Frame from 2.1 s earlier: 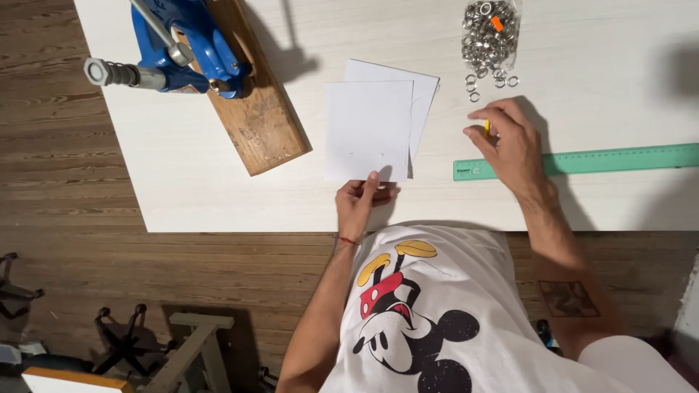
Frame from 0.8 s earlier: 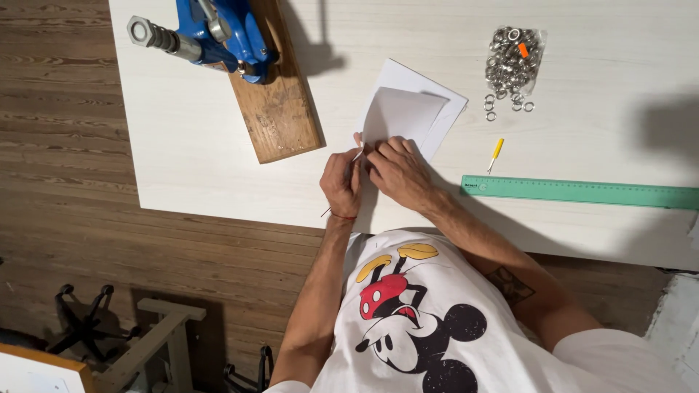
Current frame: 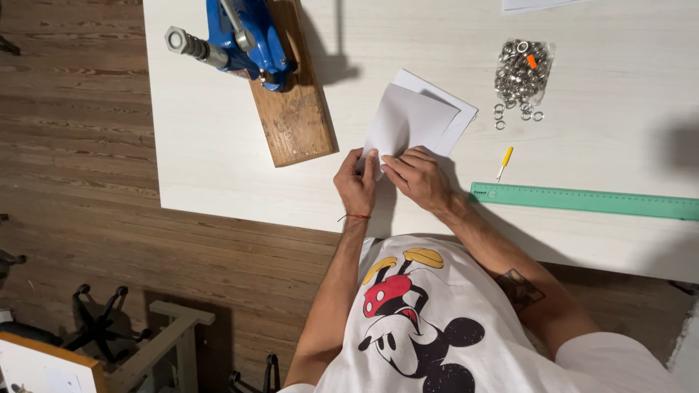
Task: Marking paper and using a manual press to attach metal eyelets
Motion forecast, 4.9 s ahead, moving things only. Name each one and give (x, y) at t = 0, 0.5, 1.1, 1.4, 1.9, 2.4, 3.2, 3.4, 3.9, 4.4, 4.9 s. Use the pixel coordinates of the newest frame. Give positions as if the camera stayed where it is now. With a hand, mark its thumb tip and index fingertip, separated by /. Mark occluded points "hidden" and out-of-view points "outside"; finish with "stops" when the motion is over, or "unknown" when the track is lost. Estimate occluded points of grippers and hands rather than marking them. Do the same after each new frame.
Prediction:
white paper sheet with two cut holes: (408, 124) (389, 133) (375, 142) (374, 141) (385, 137) (409, 134) (420, 203) (414, 207) (436, 227) (428, 206) (423, 182)
left hand: (374, 153)/(374, 153) (374, 146)/(358, 161) (380, 172)/(377, 172) (393, 169)/(386, 171) (385, 166)/(380, 168) (382, 170)/(390, 162) (384, 213)/(394, 184) (381, 196)/(374, 182) (406, 203)/(395, 205) (390, 191)/(386, 185) (380, 188)/(382, 178)
right hand: (384, 165)/(381, 161) (381, 174)/(382, 171) (406, 170)/(405, 171) (403, 173)/(403, 174) (397, 184)/(388, 175) (409, 187)/(420, 194) (385, 207)/(372, 179) (385, 203)/(373, 177) (419, 184)/(412, 167) (384, 188)/(378, 176) (382, 184)/(378, 176)

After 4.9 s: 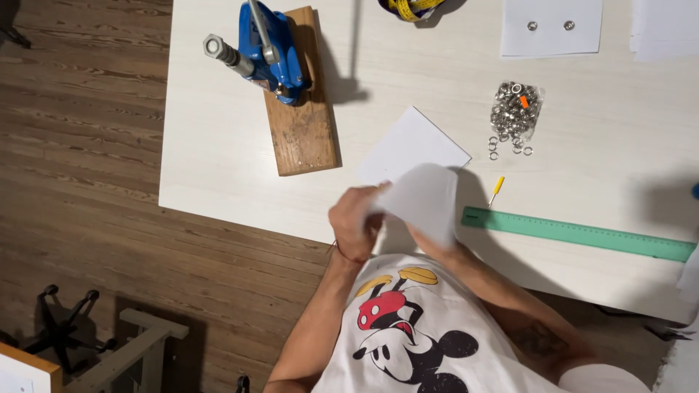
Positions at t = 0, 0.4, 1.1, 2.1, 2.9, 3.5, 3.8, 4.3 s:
white paper sheet with two cut holes: (424, 200) (394, 156) (370, 152) stops
left hand: (383, 202)/(385, 192) (383, 176)/(374, 178) (349, 187)/(348, 189) (351, 178)/(341, 172) (353, 178)/(342, 172) (355, 181)/(346, 172) (358, 189)/(355, 183) (362, 183)/(354, 177)
right hand: (384, 198)/(381, 191) (389, 200)/(387, 198) (505, 137)/(508, 130) (500, 138)/(506, 137) (495, 142)/(499, 142) (405, 168)/(401, 159) (362, 184)/(360, 179) (364, 190)/(358, 187)

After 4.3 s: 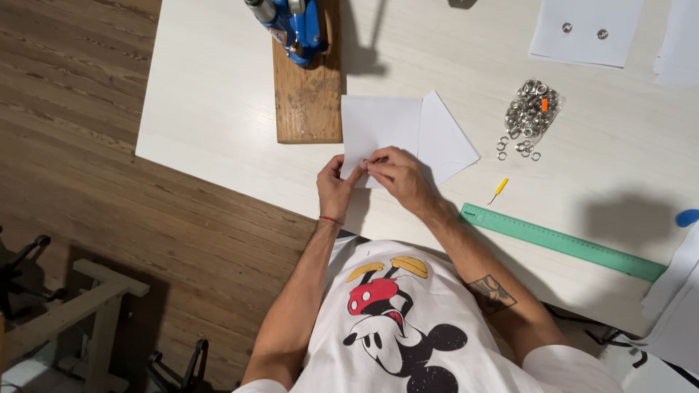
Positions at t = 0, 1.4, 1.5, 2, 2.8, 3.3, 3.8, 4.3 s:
white paper sheet with two cut holes: (381, 133) (437, 245) (436, 245) (404, 227) (387, 164) (382, 169) (391, 172) (382, 162)
metal eyelet: (365, 164) (400, 253) (401, 255) (376, 236) (366, 176) (366, 178) (374, 178) (362, 178)
left hand: (369, 163)/(361, 156) (394, 265)/(403, 271) (398, 263)/(404, 269) (377, 241)/(376, 251) (371, 176)/(361, 169) (372, 178)/(364, 173) (382, 177)/(373, 169) (366, 183)/(353, 172)
right hand: (371, 171)/(366, 167) (421, 259)/(413, 259) (420, 260)/(415, 261) (416, 258)/(393, 245) (434, 138)/(458, 95) (403, 177)/(403, 166) (409, 163)/(404, 159) (512, 158)/(522, 141)

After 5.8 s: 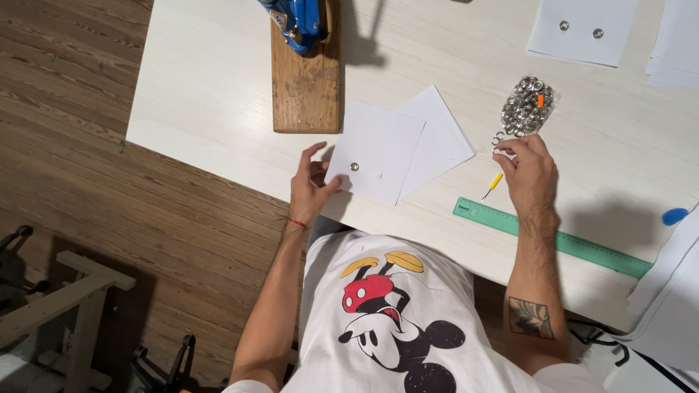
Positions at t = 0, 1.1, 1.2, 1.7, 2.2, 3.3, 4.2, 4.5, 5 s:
white paper sheet with two cut holes: (377, 152) (335, 153) (331, 145) (315, 92) (317, 71) (316, 61) (311, 66) (312, 65) (303, 68)
metal eyelet: (355, 167) (326, 151) (320, 145) (300, 86) (299, 57) hidden hidden hidden hidden
thin metal washer ring: (497, 151) (476, 145) (456, 135) (339, 77) hidden hidden hidden hidden hidden
left hand: (341, 178)/(325, 145) (317, 145)/(314, 138) (306, 132)/(304, 129) (285, 73)/(283, 72) (285, 46)/(281, 45) (282, 22)/(257, 9) (288, 34)/(283, 24) (295, 38)/(283, 28) (296, 42)/(294, 34)
right hand: (495, 157)/(498, 147) (476, 150)/(478, 140) (455, 138)/(456, 132) (339, 80)/(343, 75) (336, 50)/(341, 51) (325, 40)/(330, 34) (326, 25)/(331, 21) (333, 28)/(337, 18) (314, 70)/(315, 70)

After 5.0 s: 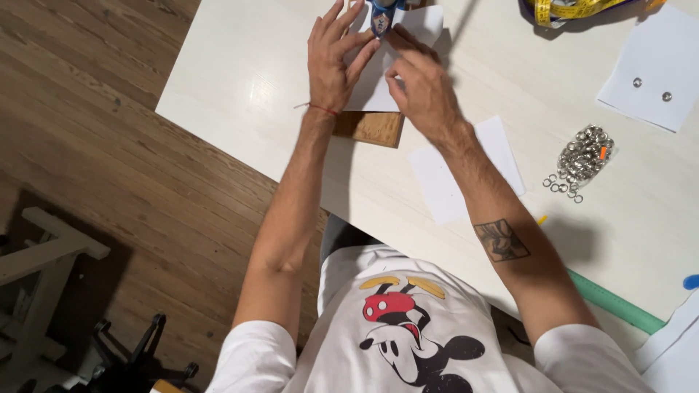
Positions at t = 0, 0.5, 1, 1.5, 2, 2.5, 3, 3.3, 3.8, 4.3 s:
white paper sheet with two cut holes: (377, 71) (384, 75) (376, 80) (384, 82) (381, 84) (382, 84) (403, 75) stops
blue manual eyelet press on wooden base: (383, 11) (383, 11) (383, 11) (383, 11) (383, 11) (383, 11) outside outside outside outside
left hand: (378, 42)/(377, 33) (376, 34)/(367, 37) (374, 31)/(367, 32) (372, 37)/(371, 24) (379, 38)/(371, 29) (379, 31)/(367, 25) (378, 52)/(371, 31) (378, 54)/(374, 30) (376, 50)/(372, 12) (377, 46)/(369, 13)
right hand: (389, 76)/(391, 77) (398, 38)/(394, 25) (378, 39)/(374, 26) (378, 38)/(384, 32) (380, 41)/(380, 30) (394, 50)/(379, 37) outside outside outside outside

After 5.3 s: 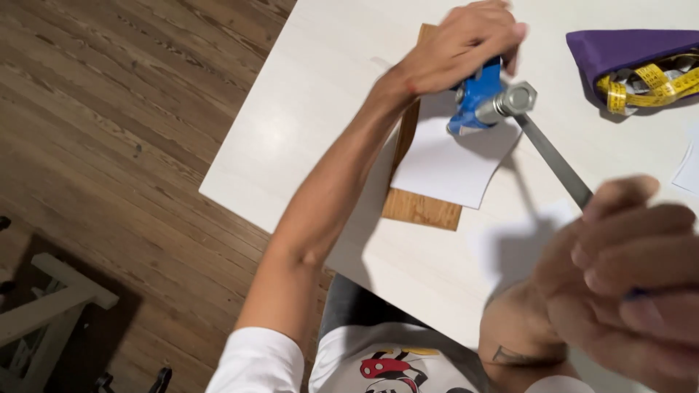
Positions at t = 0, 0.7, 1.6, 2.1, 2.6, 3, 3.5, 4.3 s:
white paper sheet with two cut holes: (450, 158) (450, 158) (486, 198) (688, 370) outside outside (512, 281) (521, 272)
blue manual eyelet press on wooden base: (481, 96) (482, 80) (459, 97) stops
metal eyelet: hidden hidden (463, 181) (612, 388) outside outside (492, 300) (497, 295)
left hand: (517, 28)/(507, 63) (508, 1)/(499, 38) (454, 181)/(452, 174) outside outside outside (458, 300)/(470, 296) (483, 315)/(497, 302)
right hand: outside/(620, 311) (654, 276)/(657, 240) (518, 184)/(523, 174) outside outside outside (544, 316)/(537, 315) (553, 311)/(552, 311)

